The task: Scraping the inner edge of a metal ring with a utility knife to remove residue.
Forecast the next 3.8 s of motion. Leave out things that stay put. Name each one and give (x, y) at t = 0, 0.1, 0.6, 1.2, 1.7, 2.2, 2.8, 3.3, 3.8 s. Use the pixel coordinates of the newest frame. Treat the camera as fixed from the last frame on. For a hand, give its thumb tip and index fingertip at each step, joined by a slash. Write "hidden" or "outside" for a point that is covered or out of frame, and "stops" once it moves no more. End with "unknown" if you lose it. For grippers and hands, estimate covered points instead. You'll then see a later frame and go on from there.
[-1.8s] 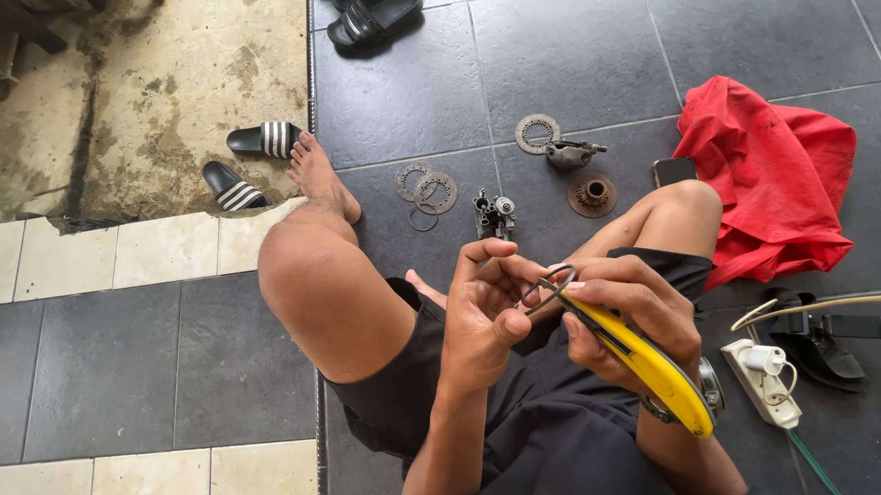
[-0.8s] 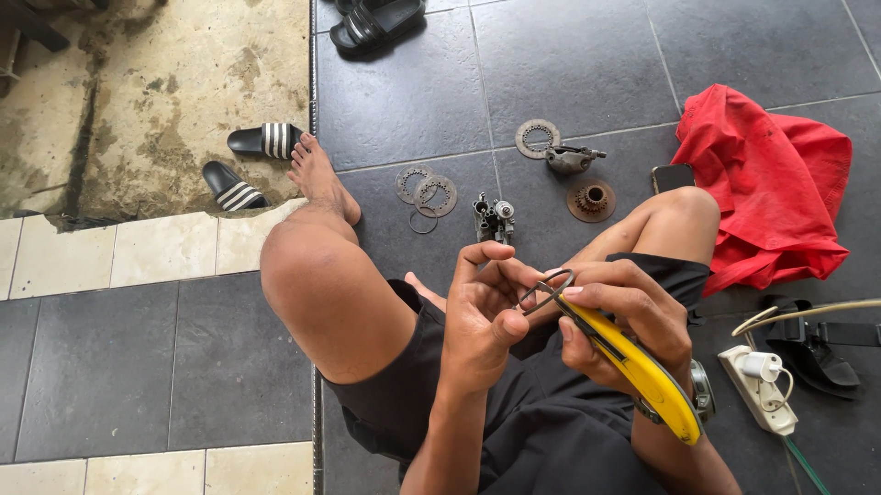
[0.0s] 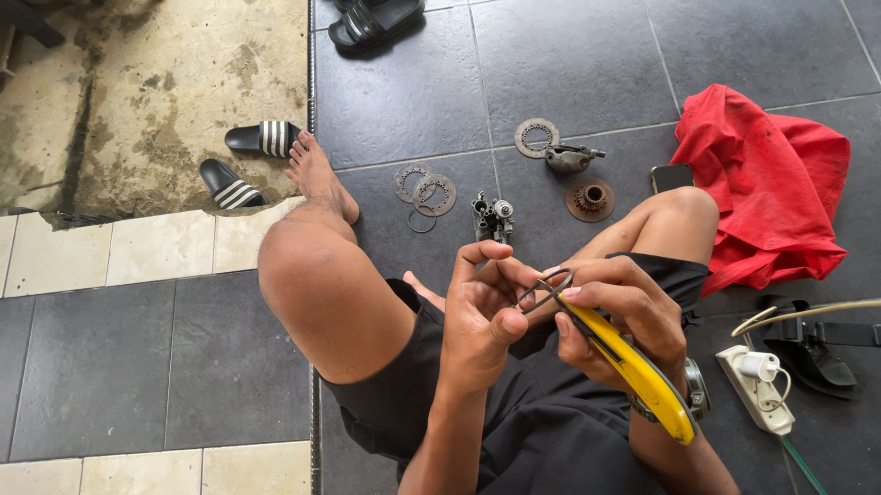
left hand: (519, 324)/(504, 248) (518, 326)/(503, 248) (523, 323)/(503, 249) (526, 321)/(502, 247) (528, 314)/(501, 247) (531, 313)/(501, 246) stops

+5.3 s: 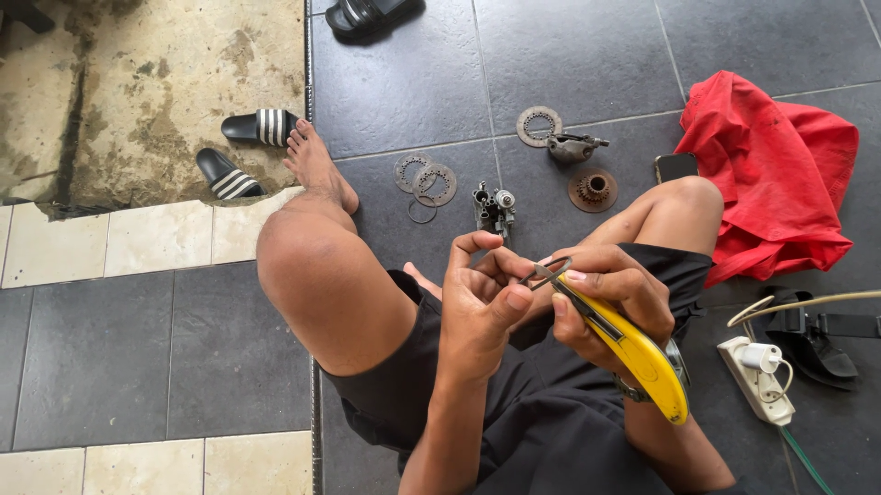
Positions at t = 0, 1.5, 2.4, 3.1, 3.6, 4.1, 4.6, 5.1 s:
thin metal ring: (545, 275) (545, 275) (533, 279) (540, 258) (526, 267) (526, 265) (531, 262) (539, 270)
yellow and grey utility knife: (630, 344) (629, 343) (655, 345) (652, 322) (650, 313) (654, 297) (662, 296) (685, 293)
left hand: (527, 293)/(494, 239) (521, 287)/(493, 241) (483, 295)/(500, 244) (515, 285)/(501, 239) (512, 285)/(506, 218) (516, 287)/(512, 220) (527, 289)/(510, 217) (554, 314)/(524, 226)
right hand: (557, 294)/(572, 286) (559, 299)/(575, 284) (584, 313)/(611, 286) (588, 291)/(614, 260) (581, 284)/(603, 258) (591, 276)/(608, 242) (608, 278)/(613, 242) (644, 302)/(665, 253)

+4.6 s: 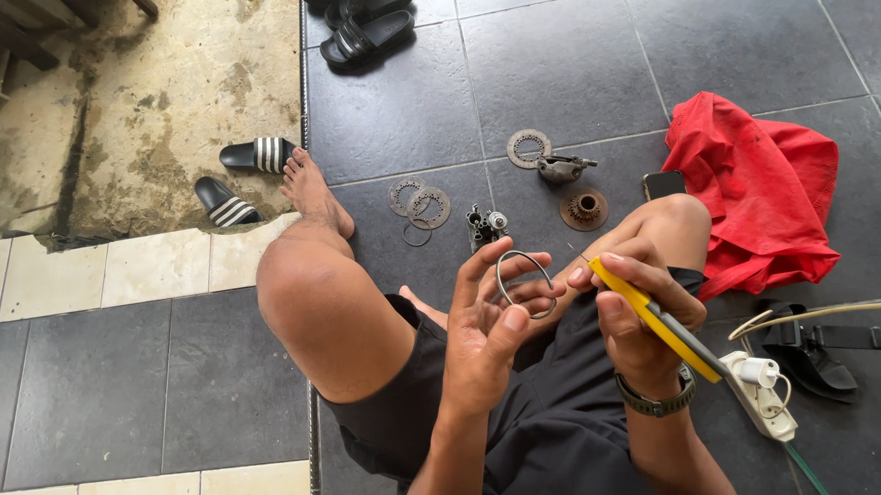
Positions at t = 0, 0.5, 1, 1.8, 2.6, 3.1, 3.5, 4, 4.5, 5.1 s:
yellow and grey utility knife: (655, 316) (677, 314) (670, 309) (642, 349) (652, 346) (652, 344) (656, 343) (657, 341) (660, 338) (665, 336)
left hand: (523, 312)/(505, 241) (550, 337)/(518, 250) (555, 348)/(519, 257) (538, 343)/(526, 259) (539, 349)/(526, 264) (536, 350)/(509, 256) (536, 351)/(508, 257) (539, 351)/(508, 256) (541, 350)/(505, 255) (515, 328)/(500, 240)
right hand: (603, 299)/(605, 263) (638, 323)/(655, 275) (645, 325)/(638, 276) (578, 340)/(591, 291) (567, 340)/(573, 300) (566, 333)/(571, 294) (568, 333)/(573, 293) (571, 329)/(575, 293) (574, 329)/(578, 290) (579, 330)/(582, 293)

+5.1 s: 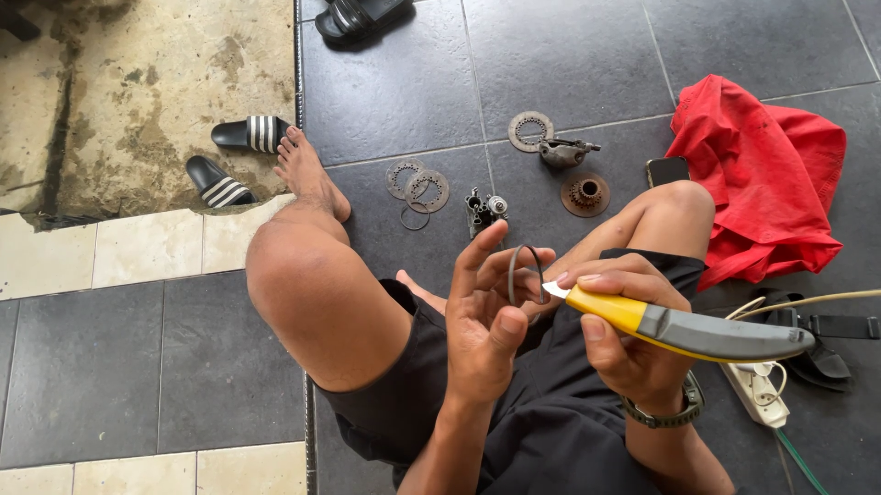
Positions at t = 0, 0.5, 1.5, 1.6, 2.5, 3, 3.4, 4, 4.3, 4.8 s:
thin metal ring: (526, 282) (526, 282) (524, 291) (524, 291) (522, 297) (518, 301) stops
left hand: (517, 320)/(501, 227) (527, 315)/(519, 241) (520, 327)/(521, 248) (521, 327)/(523, 248) (512, 333)/(522, 254) (502, 331)/(520, 252) (498, 333)/(519, 256) stops
right hand: (582, 321)/(587, 283) (574, 320)/(578, 283) (580, 332)/(583, 291) (580, 330)/(581, 290) (580, 342)/(582, 300) stops

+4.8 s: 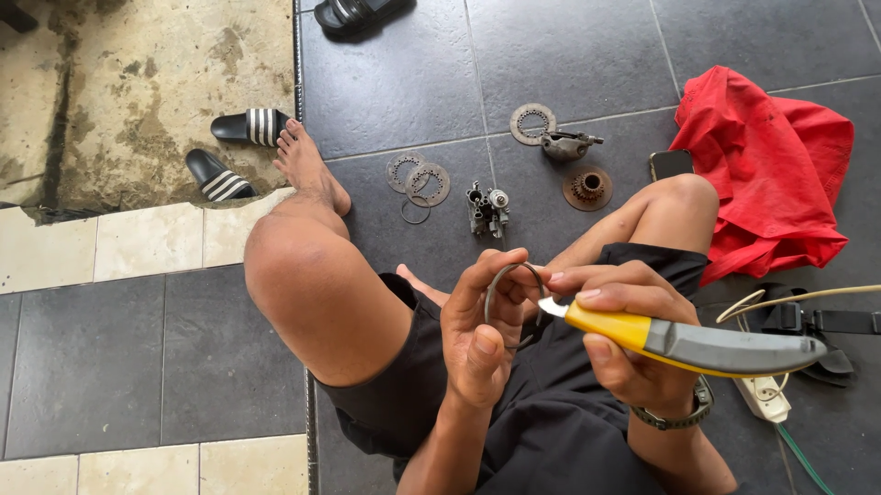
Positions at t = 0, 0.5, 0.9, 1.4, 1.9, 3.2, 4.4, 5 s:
yellow and grey utility knife: (680, 342) (682, 341) (682, 341) (687, 345) (689, 343) (699, 340) (695, 330) (689, 342)
left hand: (490, 335)/(520, 255) (478, 330)/(515, 251) (466, 325)/(510, 249) (466, 324)/(513, 250) (466, 324)/(515, 252) (468, 329)/(524, 259) (454, 315)/(529, 259) (454, 288)/(507, 240)
right hand: (586, 342)/(588, 300) (590, 346)/(589, 303) (590, 343)/(589, 300) (594, 348)/(590, 306) (596, 344)/(596, 302) (602, 343)/(601, 301) (623, 340)/(619, 297) (614, 334)/(621, 299)

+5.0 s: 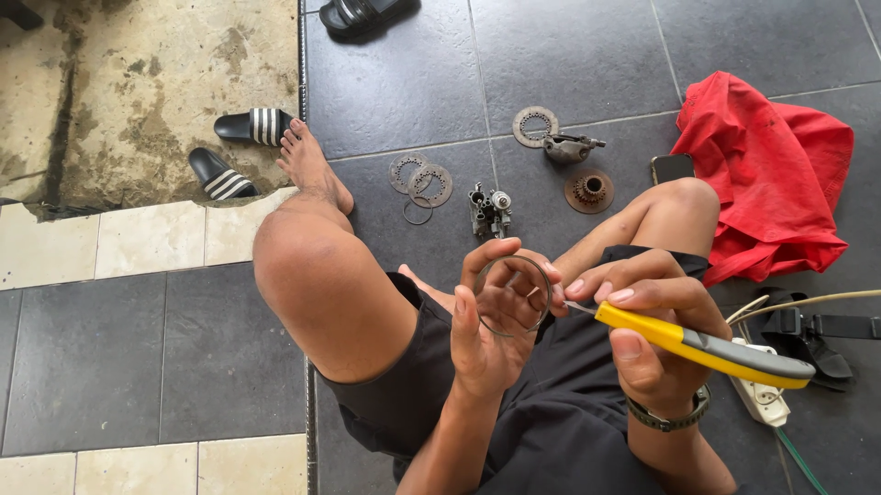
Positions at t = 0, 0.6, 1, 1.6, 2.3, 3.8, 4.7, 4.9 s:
yellow and grey utility knife: (692, 344) (697, 324) (689, 316) (692, 317) (685, 338) (676, 372) stops
right hand: (617, 335)/(625, 300) (628, 316)/(644, 288) (608, 312)/(635, 280) (613, 314)/(633, 279) (595, 317)/(620, 293) (575, 337)/(601, 315) stops

